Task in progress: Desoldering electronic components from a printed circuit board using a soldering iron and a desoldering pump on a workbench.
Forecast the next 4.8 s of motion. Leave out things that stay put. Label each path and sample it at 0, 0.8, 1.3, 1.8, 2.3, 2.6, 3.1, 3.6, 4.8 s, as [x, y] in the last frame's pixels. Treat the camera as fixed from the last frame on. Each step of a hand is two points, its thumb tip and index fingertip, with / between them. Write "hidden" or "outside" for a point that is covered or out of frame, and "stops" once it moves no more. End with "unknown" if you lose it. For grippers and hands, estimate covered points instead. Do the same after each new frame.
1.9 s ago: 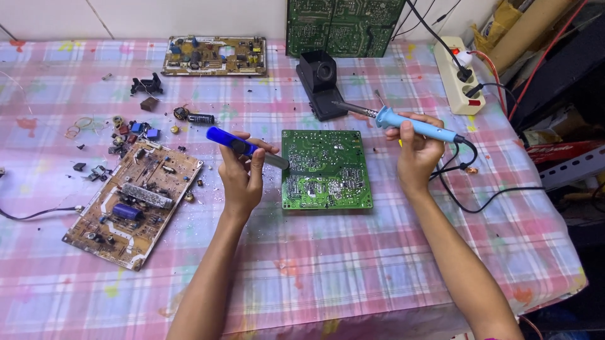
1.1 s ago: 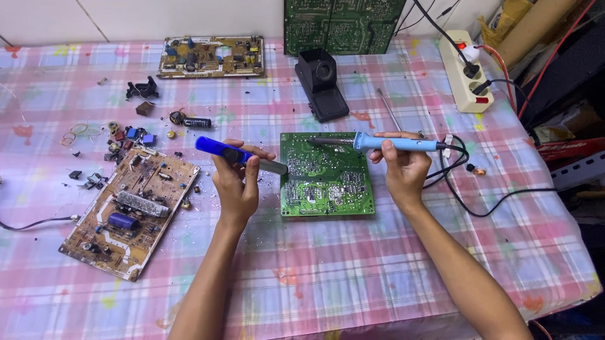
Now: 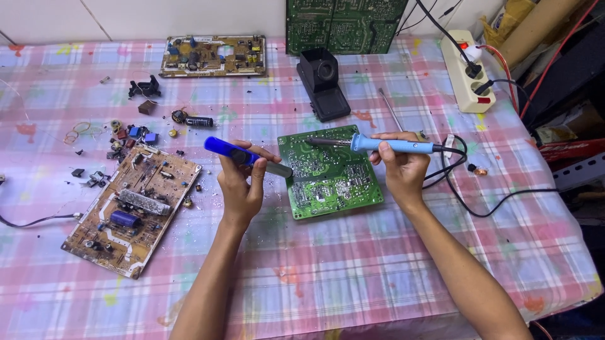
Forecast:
blue and grey desoldering pump: [248, 158] [284, 177] [285, 179] [258, 167] [259, 168] [257, 167] [255, 164] [254, 134] [262, 148]
left hand: [261, 157]/[250, 146] [296, 185]/[286, 168] [300, 184]/[288, 167] [276, 170]/[262, 158] [277, 169]/[263, 158] [274, 168]/[262, 158] [269, 166]/[258, 148] [265, 137]/[243, 117] [270, 153]/[245, 138]

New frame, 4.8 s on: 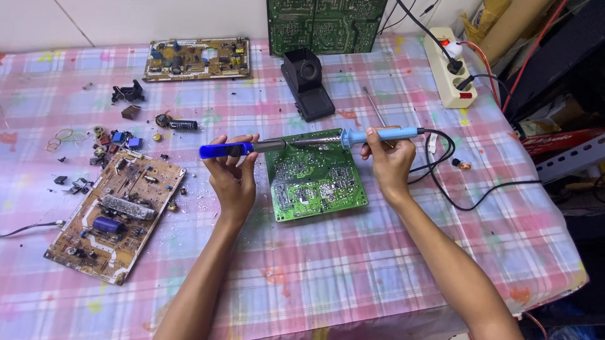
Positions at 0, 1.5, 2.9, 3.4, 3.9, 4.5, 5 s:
light blue soldering iron: [354, 138] [359, 135] [360, 135] [357, 136] [324, 100] [303, 91] [301, 90]
blue and grey desoldering pump: [243, 148] [254, 151] [247, 159] [244, 155] [248, 158] stops
left hand: [252, 153]/[225, 139] [263, 156]/[242, 142] [261, 161]/[238, 146] [257, 157]/[235, 146] [261, 164]/[243, 148] stops
right hand: [369, 129]/[369, 136] [373, 127]/[374, 131] [376, 126]/[378, 131] [376, 127]/[376, 131] [326, 86]/[329, 87] [298, 81]/[303, 80] [295, 84]/[301, 80]

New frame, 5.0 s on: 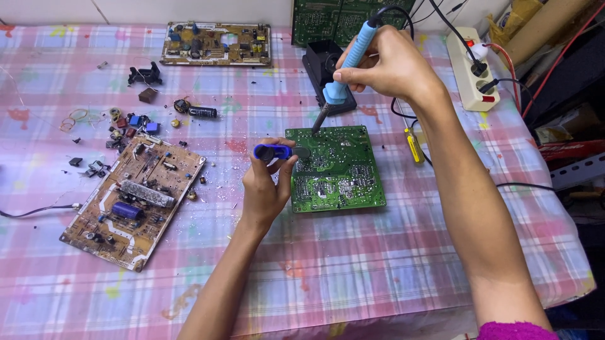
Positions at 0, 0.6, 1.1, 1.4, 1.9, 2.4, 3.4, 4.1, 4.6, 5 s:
light blue soldering iron: [339, 84] [334, 84] [333, 87] [335, 87] [332, 88] [342, 88] [367, 97] [420, 118] [415, 120] [402, 122]
blue and grey desoldering pump: [281, 152] [223, 147] [222, 152] [223, 156] [219, 149] [268, 147] [279, 148] [337, 84] [273, 140] [264, 151]
left hand: [293, 160]/[279, 144] [243, 146]/[231, 137] [218, 158]/[238, 171] [225, 155]/[205, 156] [239, 149]/[221, 132] [282, 154]/[264, 137] [293, 155]/[275, 139] [346, 106]/[333, 90] [284, 145]/[275, 131] [280, 155]/[269, 140]
right hand: [335, 78]/[341, 74] [327, 76]/[332, 76] [327, 84]/[331, 81] [331, 84]/[334, 79] [321, 80]/[334, 82] [334, 81]/[342, 82] [373, 84]/[378, 82] [439, 112]/[440, 111] [433, 113]/[434, 113] [420, 113]/[420, 115]

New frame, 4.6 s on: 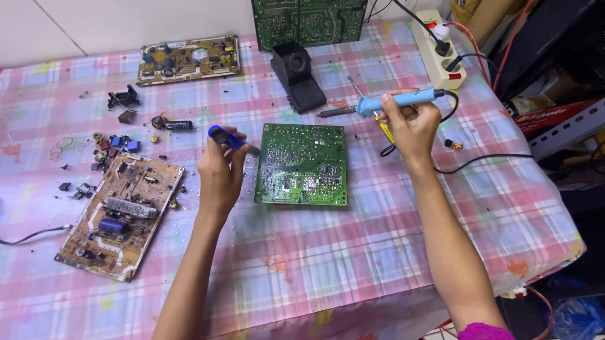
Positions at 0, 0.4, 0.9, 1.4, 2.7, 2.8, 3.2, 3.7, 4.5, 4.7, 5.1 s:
light blue soldering iron: [371, 105] [358, 108] [339, 120] [338, 120] [283, 85] [282, 84] [284, 85] [286, 85] [283, 87] stops
blue and grey desoldering pump: [234, 142] [225, 153] [231, 157] stops
left hand: [247, 145]/[235, 133] [241, 154]/[228, 141] [245, 159]/[231, 148] [244, 158]/[230, 147] [247, 162]/[233, 150] stops
right hand: [386, 96]/[388, 96] [372, 98]/[374, 100] [352, 109]/[354, 111] [352, 109]/[354, 110] [280, 77]/[280, 71] [277, 76]/[276, 72] [280, 79]/[281, 71] [278, 75]/[291, 77] [278, 83]/[281, 76] [277, 90]/[275, 78] [273, 85]/[281, 78]

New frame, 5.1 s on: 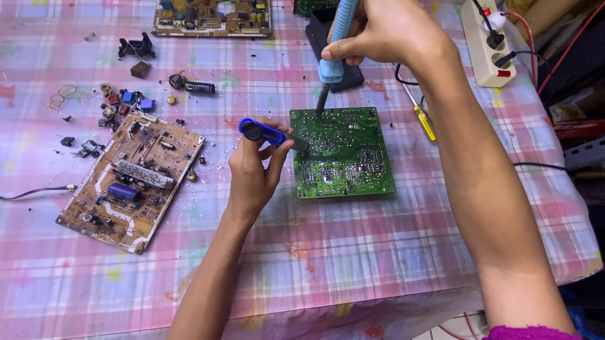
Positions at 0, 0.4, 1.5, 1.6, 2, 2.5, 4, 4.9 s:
light blue soldering iron: [334, 62] [335, 62] [331, 92] [331, 96] [339, 131] [400, 102] [403, 115] [390, 119]
blue and grey desoldering pump: [272, 136] [271, 135] [278, 141] [277, 141] [277, 140] [274, 139] [242, 153] [264, 133]
left hand: [290, 143]/[277, 127] [289, 143]/[276, 127] [293, 148]/[282, 133] [295, 145]/[282, 131] [294, 145]/[282, 131] [291, 142]/[278, 129] [247, 146]/[224, 150] [280, 134]/[260, 129]
right hand: [328, 57]/[339, 49] [329, 54]/[336, 46] [319, 89]/[343, 90] [319, 95]/[334, 94] [332, 136]/[335, 131] [414, 98]/[418, 94] [425, 108]/[425, 107] [410, 113]/[411, 113]

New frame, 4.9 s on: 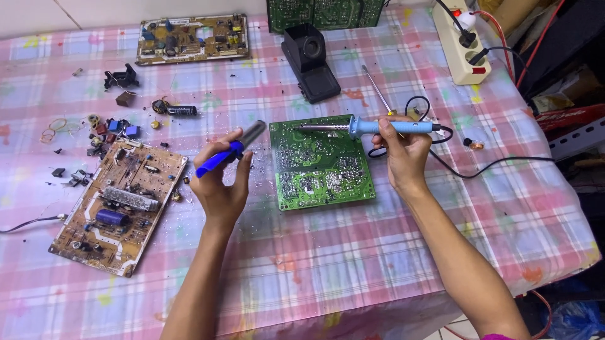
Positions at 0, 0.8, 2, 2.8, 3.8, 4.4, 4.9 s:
light blue soldering iron: [363, 127] [361, 131] [345, 158] [358, 146] [369, 135] [406, 118] [400, 122]
blue and grey desoldering pump: [233, 151] [249, 154] [255, 158] [254, 151] [276, 146] [286, 81] [243, 98]
left hand: [249, 151]/[228, 148] [264, 155]/[244, 149] [270, 158]/[255, 152] [269, 154]/[250, 148] [291, 149]/[281, 136] [299, 85]/[284, 61] [262, 95]/[249, 85]
right hand: [381, 119]/[382, 119] [377, 123]/[380, 125] [351, 165]/[354, 165] [372, 145]/[372, 145] [385, 132]/[387, 131] [427, 115]/[428, 115] [419, 120]/[420, 120]

